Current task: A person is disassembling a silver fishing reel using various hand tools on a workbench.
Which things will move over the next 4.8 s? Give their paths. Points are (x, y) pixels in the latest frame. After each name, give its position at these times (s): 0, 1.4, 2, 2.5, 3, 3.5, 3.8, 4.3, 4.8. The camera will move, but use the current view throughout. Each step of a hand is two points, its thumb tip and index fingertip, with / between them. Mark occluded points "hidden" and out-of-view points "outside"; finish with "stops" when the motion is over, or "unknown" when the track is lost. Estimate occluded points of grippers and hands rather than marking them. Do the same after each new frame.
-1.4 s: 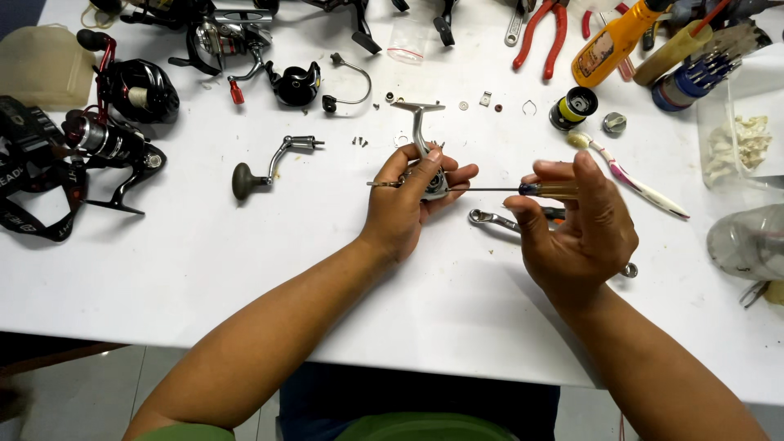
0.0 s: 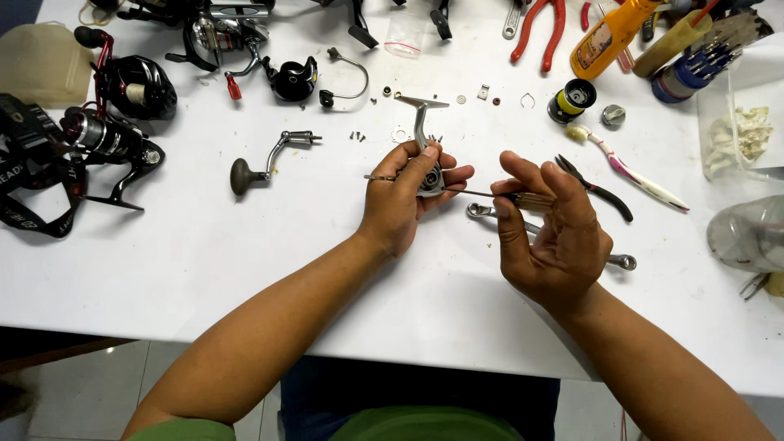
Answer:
screwdriver with amber and blue handle: (517, 198) (528, 205) (518, 212) (519, 213) (514, 213) (516, 205) (511, 218) stops
left hand: (430, 148)/(439, 149) (451, 157)/(454, 163) (449, 156)/(452, 162) (449, 153)/(454, 159) (444, 149)/(454, 151) stops
right hand: (498, 204)/(544, 165) (519, 215)/(570, 196) (520, 213)/(549, 206) (513, 216)/(550, 209) (506, 219)/(533, 197) (506, 209)/(537, 182) (503, 228)/(529, 214) (502, 223)/(517, 218) (504, 229)/(534, 209)

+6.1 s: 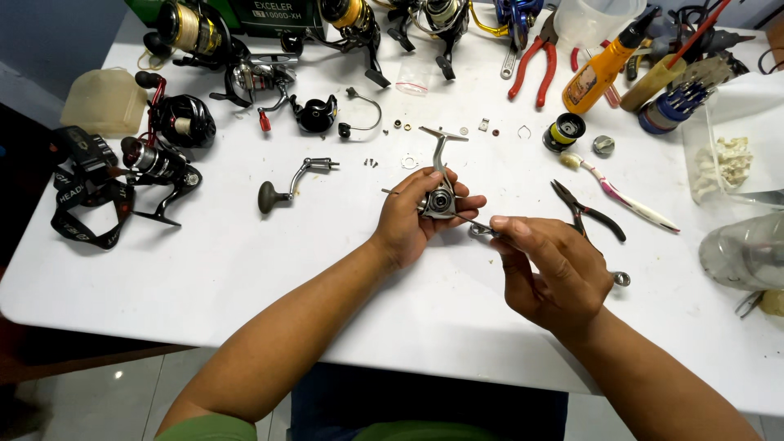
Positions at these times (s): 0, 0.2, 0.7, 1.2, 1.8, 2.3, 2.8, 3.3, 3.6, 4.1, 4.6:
left hand: (437, 172)/(453, 176) (425, 165)/(455, 178) (403, 159)/(455, 177) (399, 157)/(456, 178) (403, 157)/(455, 178) stops
right hand: (500, 235)/(507, 223) (487, 243)/(503, 223) (491, 237)/(501, 222) (500, 237)/(511, 224) (497, 248)/(515, 230) (495, 241)/(501, 223) (498, 242)/(506, 228) (490, 245)/(507, 236) (498, 235)/(512, 221) (496, 241)/(506, 237) (482, 256)/(507, 237)

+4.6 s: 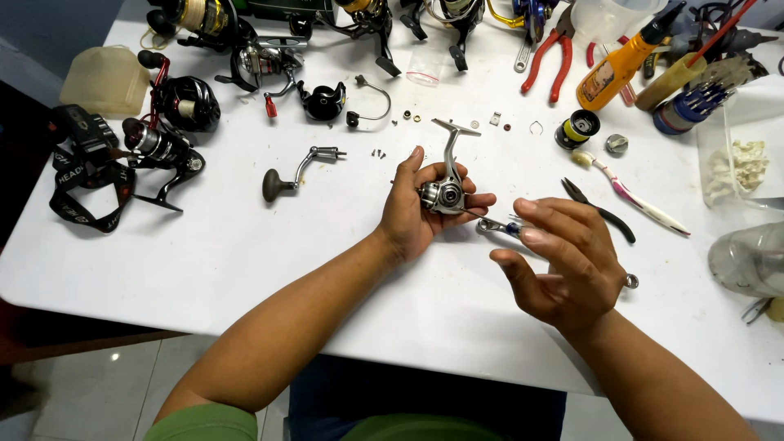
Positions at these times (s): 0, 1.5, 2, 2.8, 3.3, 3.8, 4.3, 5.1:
left hand: (417, 147)/(463, 172) (420, 148)/(463, 173) (419, 147)/(463, 172) (430, 151)/(466, 175) (435, 153)/(467, 176) stops
right hand: (494, 253)/(522, 234) (504, 232)/(532, 219) (512, 237)/(534, 223) (504, 240)/(551, 220) (506, 232)/(544, 223) (519, 225)/(567, 209) (503, 238)/(539, 232) (523, 233)/(577, 202)

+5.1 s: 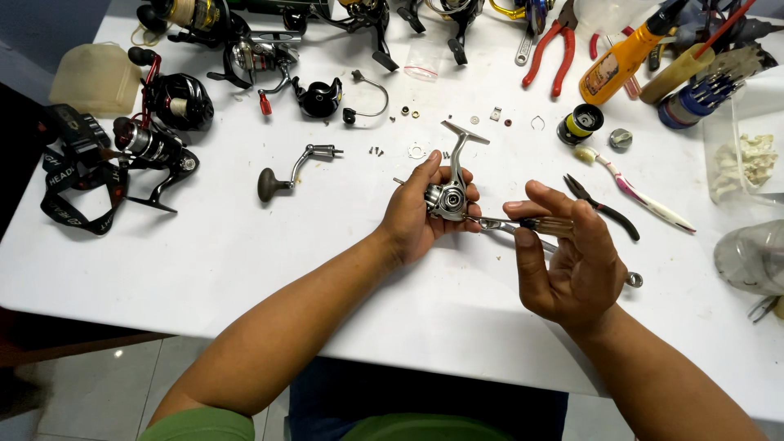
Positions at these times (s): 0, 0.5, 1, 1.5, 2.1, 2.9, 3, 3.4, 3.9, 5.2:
screwdriver with amber and blue handle: (530, 224) (520, 234) (515, 243) (513, 241) (513, 234) (515, 236) (516, 233) (527, 225) (522, 232) (536, 226)
left hand: (436, 151)/(471, 177) (435, 150)/(469, 176) (432, 149)/(466, 174) (431, 149)/(465, 174) (429, 148)/(464, 171) (425, 146)/(461, 169) (425, 147)/(461, 169) (424, 146)/(460, 169) stops
right hand: (524, 233)/(581, 202) (510, 239)/(543, 237) (504, 250)/(530, 257) (502, 248)/(526, 256) (507, 238)/(530, 234) (503, 251)/(530, 243) (508, 243)/(536, 237) (514, 233)/(549, 217) (509, 242)/(545, 230) (526, 230)/(581, 212)

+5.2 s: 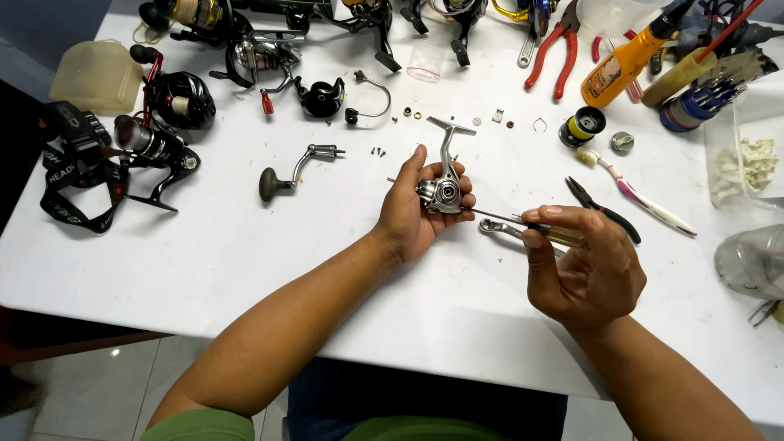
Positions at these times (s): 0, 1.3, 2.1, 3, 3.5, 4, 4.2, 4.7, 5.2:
silver fishing reel body: (445, 192) (429, 178) (394, 152) (401, 160) (398, 158) (400, 156) (401, 158) (428, 161) (454, 177)
screwdriver with amber and blue handle: (538, 228) (542, 232) hidden hidden hidden (566, 103) (568, 109) (562, 196) (506, 199)
tiny reel screw: hidden (497, 198) (471, 159) (454, 154) (452, 156) (450, 154) (450, 157) hidden hidden
left hand: (420, 146)/(461, 169) (406, 136)/(442, 153) (361, 111)/(399, 124) (379, 124)/(410, 136) (374, 122)/(406, 134) (376, 121)/(408, 133) (376, 120)/(411, 135) (393, 130)/(433, 136) (415, 148)/(459, 149)
right hand: (528, 232)/(583, 215) (498, 204)/(500, 202) (485, 166)/(477, 157) (469, 161)/(463, 149) (473, 159)/(462, 147) (470, 153)/(458, 142) (468, 152)/(457, 142) (482, 223)/(459, 203) (457, 262)/(436, 256)

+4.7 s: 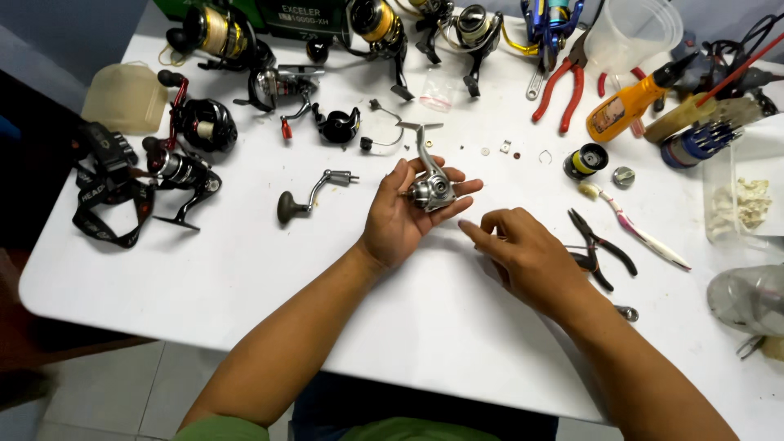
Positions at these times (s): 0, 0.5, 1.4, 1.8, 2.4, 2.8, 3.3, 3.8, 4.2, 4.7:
silver fishing reel body: (435, 189) (460, 203) (483, 263) (482, 262) (486, 257) (486, 257) (485, 252) (480, 253) (480, 252) (465, 256)
screwdriver with amber and blue handle: (567, 247) (513, 254) stops
left hand: (400, 159)/(439, 162) (422, 175)/(466, 174) (454, 243)/(510, 216) (490, 310)/(502, 201) (486, 288)/(505, 219) (491, 282)/(504, 225) (489, 278)/(499, 224) (483, 281)/(495, 233) (481, 278)/(495, 233) (438, 265)/(496, 231)
right hand: (487, 247)/(465, 228) (462, 283)/(442, 277) (474, 280)/(487, 251) (480, 275)/(487, 253) (493, 269)/(499, 272) (494, 266)/(499, 270) (495, 264)/(499, 267) (489, 266)/(494, 268) (489, 262)/(494, 267) (537, 268)/(534, 263)

